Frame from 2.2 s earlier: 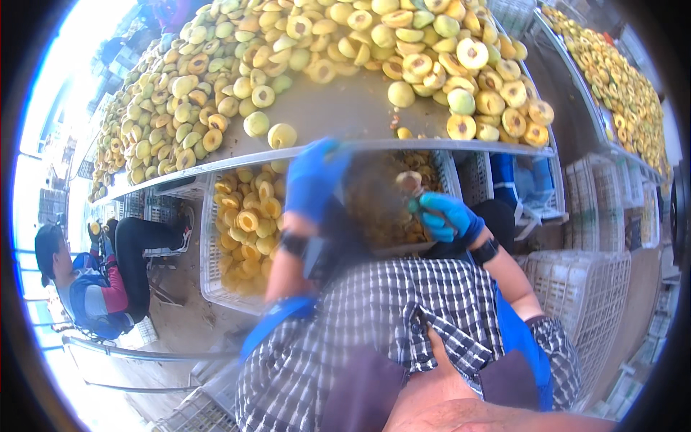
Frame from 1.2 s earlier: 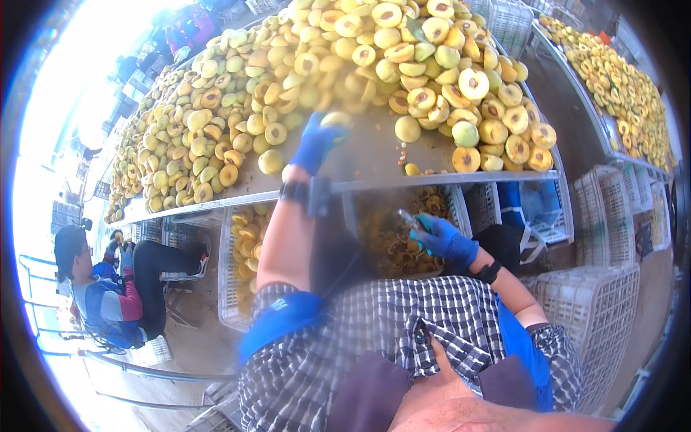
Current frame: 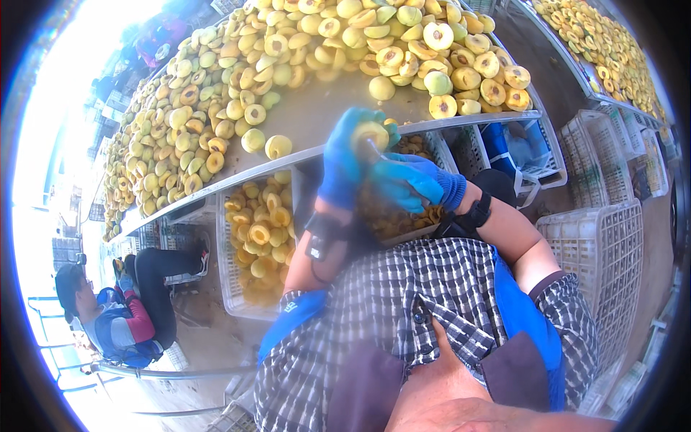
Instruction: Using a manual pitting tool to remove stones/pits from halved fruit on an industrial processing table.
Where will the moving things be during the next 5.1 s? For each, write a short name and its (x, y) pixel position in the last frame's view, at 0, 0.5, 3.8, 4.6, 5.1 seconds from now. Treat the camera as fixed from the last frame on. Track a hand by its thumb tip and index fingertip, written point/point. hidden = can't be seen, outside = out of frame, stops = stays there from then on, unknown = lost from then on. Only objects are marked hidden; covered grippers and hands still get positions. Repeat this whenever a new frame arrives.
metal pitting tool: (380, 154) (420, 195) (409, 195) (411, 190) (395, 155)
yellow peach half: hidden hidden hidden (331, 95) (313, 113)
left hand: (372, 118)/(379, 114) (271, 165)/(256, 156) (292, 60)/(291, 54) (350, 97)/(335, 76) (281, 106)/(297, 91)
right hand: (382, 161)/(374, 169) (426, 205)/(414, 189) (413, 205)/(402, 186) (420, 198)/(412, 184) (401, 167)/(399, 139)

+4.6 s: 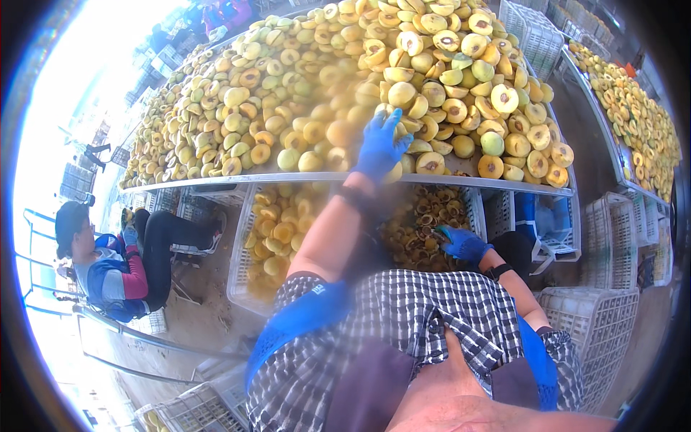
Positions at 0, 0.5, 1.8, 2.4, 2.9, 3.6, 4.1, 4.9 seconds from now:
metal pitting tool: (438, 233) (438, 201) (431, 198) (440, 220) (438, 224) (424, 197) (428, 211) (427, 211)
yellow peach half: (391, 125) (377, 143) (422, 186) hidden hidden hidden hidden hidden
yellow peach half: hidden hidden hidden hidden (383, 169) (403, 181) (414, 191) (420, 193)
left hand: (408, 133)/(400, 110) (350, 128)/(366, 116) (427, 171)/(430, 157) (434, 185)/(434, 170) (385, 173)/(376, 143) (412, 173)/(406, 160) (417, 183)/(417, 173) (417, 181)/(426, 174)
right hand: (444, 242)/(441, 228) (442, 214)/(446, 188) (434, 208)/(442, 184) (451, 215)/(442, 224) (440, 234)/(443, 235) (422, 205)/(434, 185) (422, 223)/(423, 210) (428, 220)/(423, 208)

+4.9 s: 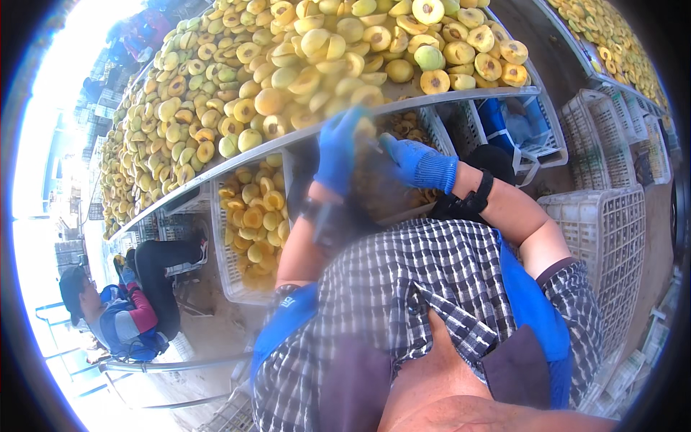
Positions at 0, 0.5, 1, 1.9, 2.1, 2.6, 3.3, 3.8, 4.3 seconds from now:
metal pitting tool: (379, 148) (373, 146) (396, 152) (378, 135) (344, 118) (358, 117) (369, 138) stops
yellow peach half: (364, 132) (366, 129) (337, 142) hidden hidden hidden hidden hidden hidden
yellow peach half: hidden hidden hidden (292, 110) (318, 124) (338, 125) (344, 128) (353, 133) (352, 131)
left hand: (356, 120)/(364, 110) (355, 119)/(360, 110) (342, 138)/(325, 120) (253, 110)/(275, 83) (283, 113)/(303, 92) (342, 109)/(333, 94) (354, 112)/(338, 97) (358, 121)/(351, 101) (356, 121)/(356, 106)
right hand: (383, 157)/(374, 147) (370, 156)/(370, 156) (402, 158)/(392, 168) (386, 157)/(385, 146) (353, 136)/(351, 118) (361, 135)/(363, 129) (373, 149)/(377, 133) (377, 154)/(370, 141) (372, 154)/(369, 151)

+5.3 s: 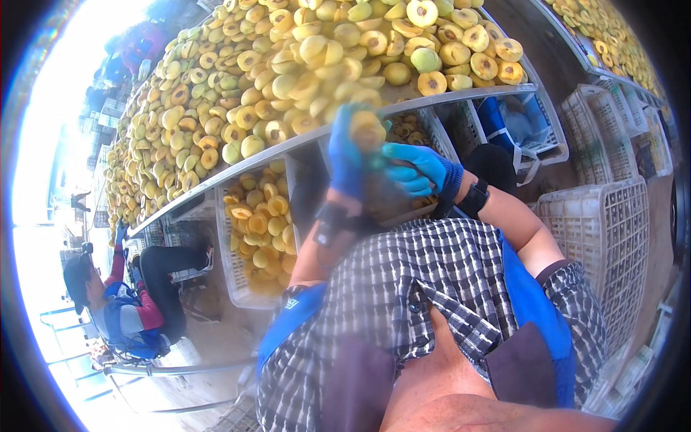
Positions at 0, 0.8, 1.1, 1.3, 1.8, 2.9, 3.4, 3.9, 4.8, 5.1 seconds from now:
metal pitting tool: (382, 158) (403, 169) (380, 144) (340, 128) (350, 135) (351, 134) (363, 149) (397, 164) (372, 133) (358, 114)
yellow peach half: (276, 132) (274, 126) (272, 123) (306, 135) (325, 126) (337, 117) (358, 131) (294, 166) hidden hidden
yellow peach half: hidden hidden hidden hidden hidden hidden hidden hidden (309, 118) (328, 119)
left hand: (353, 116)/(355, 103) (278, 132)/(278, 119) (278, 122)/(272, 99) (297, 121)/(294, 102) (321, 113)/(309, 98) (331, 108)/(330, 94) (342, 104)/(363, 112) (283, 149)/(278, 138) (289, 109)/(295, 96) (326, 113)/(314, 89)
right hand: (386, 146)/(382, 163) (406, 177)/(410, 182) (385, 156)/(380, 150) (351, 146)/(349, 129) (351, 153)/(358, 138) (352, 146)/(352, 147) (366, 162)/(360, 162) (409, 171)/(401, 172) (377, 150)/(369, 127) (361, 131)/(362, 113)

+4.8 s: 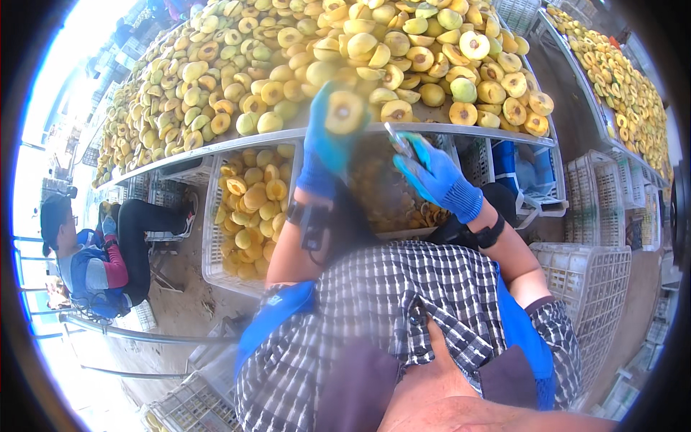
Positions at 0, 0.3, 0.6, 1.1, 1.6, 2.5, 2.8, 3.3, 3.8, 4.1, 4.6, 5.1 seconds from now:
metal pitting tool: (401, 144) (395, 121) (403, 127) (403, 130) (406, 133) (403, 149) (397, 157) (390, 165) (392, 173) (418, 193) (407, 197) (400, 130)
yellow peach half: (342, 111) (366, 117) (378, 124) (380, 123) (384, 124) (379, 142) (378, 141) (386, 149) (380, 144) hidden hidden hidden
yellow peach half: hidden hidden hidden hidden hidden hidden hidden hidden hidden hidden (356, 94) (365, 119)
left hand: (326, 96)/(334, 86) (367, 111)/(360, 85) (379, 114)/(374, 88) (371, 109)/(383, 93) (377, 116)/(379, 95) (369, 110)/(388, 114) (369, 120)/(372, 109) (374, 120)/(392, 136) (354, 114)/(382, 118) (289, 139)/(280, 128) (368, 97)/(349, 93) (351, 109)/(368, 89)
right hand: (401, 160)/(399, 137) (393, 139)/(399, 121) (399, 146)/(402, 129) (408, 147)/(416, 136) (410, 150)/(411, 129) (415, 162)/(414, 152) (393, 167)/(396, 156) (387, 169)/(380, 172) (397, 189)/(384, 176) (426, 206)/(420, 187) (416, 207)/(406, 186) (399, 149)/(405, 126)

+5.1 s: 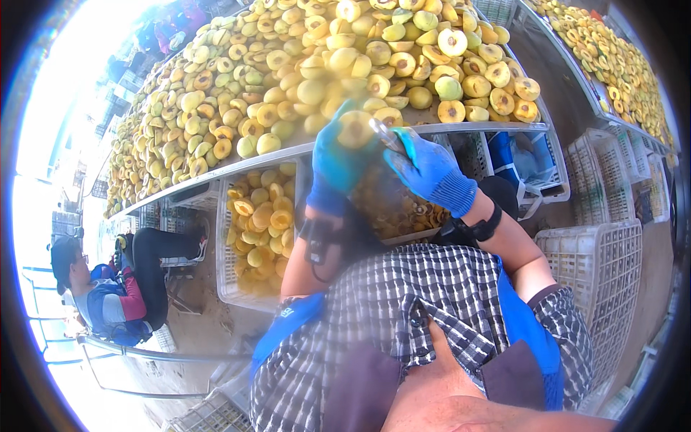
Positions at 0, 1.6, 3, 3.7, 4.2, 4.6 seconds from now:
metal pitting tool: (389, 136) (422, 191) (391, 152) (423, 172) (408, 191) (409, 189)
yellow peach half: hidden hidden (374, 145) (358, 150) hidden hidden
left hand: (340, 122)/(355, 101) (324, 148)/(319, 139) (377, 127)/(378, 116) (357, 134)/(354, 123) (337, 107)/(322, 113) (337, 105)/(321, 95)
right hand: (390, 154)/(393, 132) (427, 202)/(419, 189) (404, 164)/(396, 146) (428, 175)/(425, 189) (411, 200)/(419, 200) (413, 203)/(414, 204)

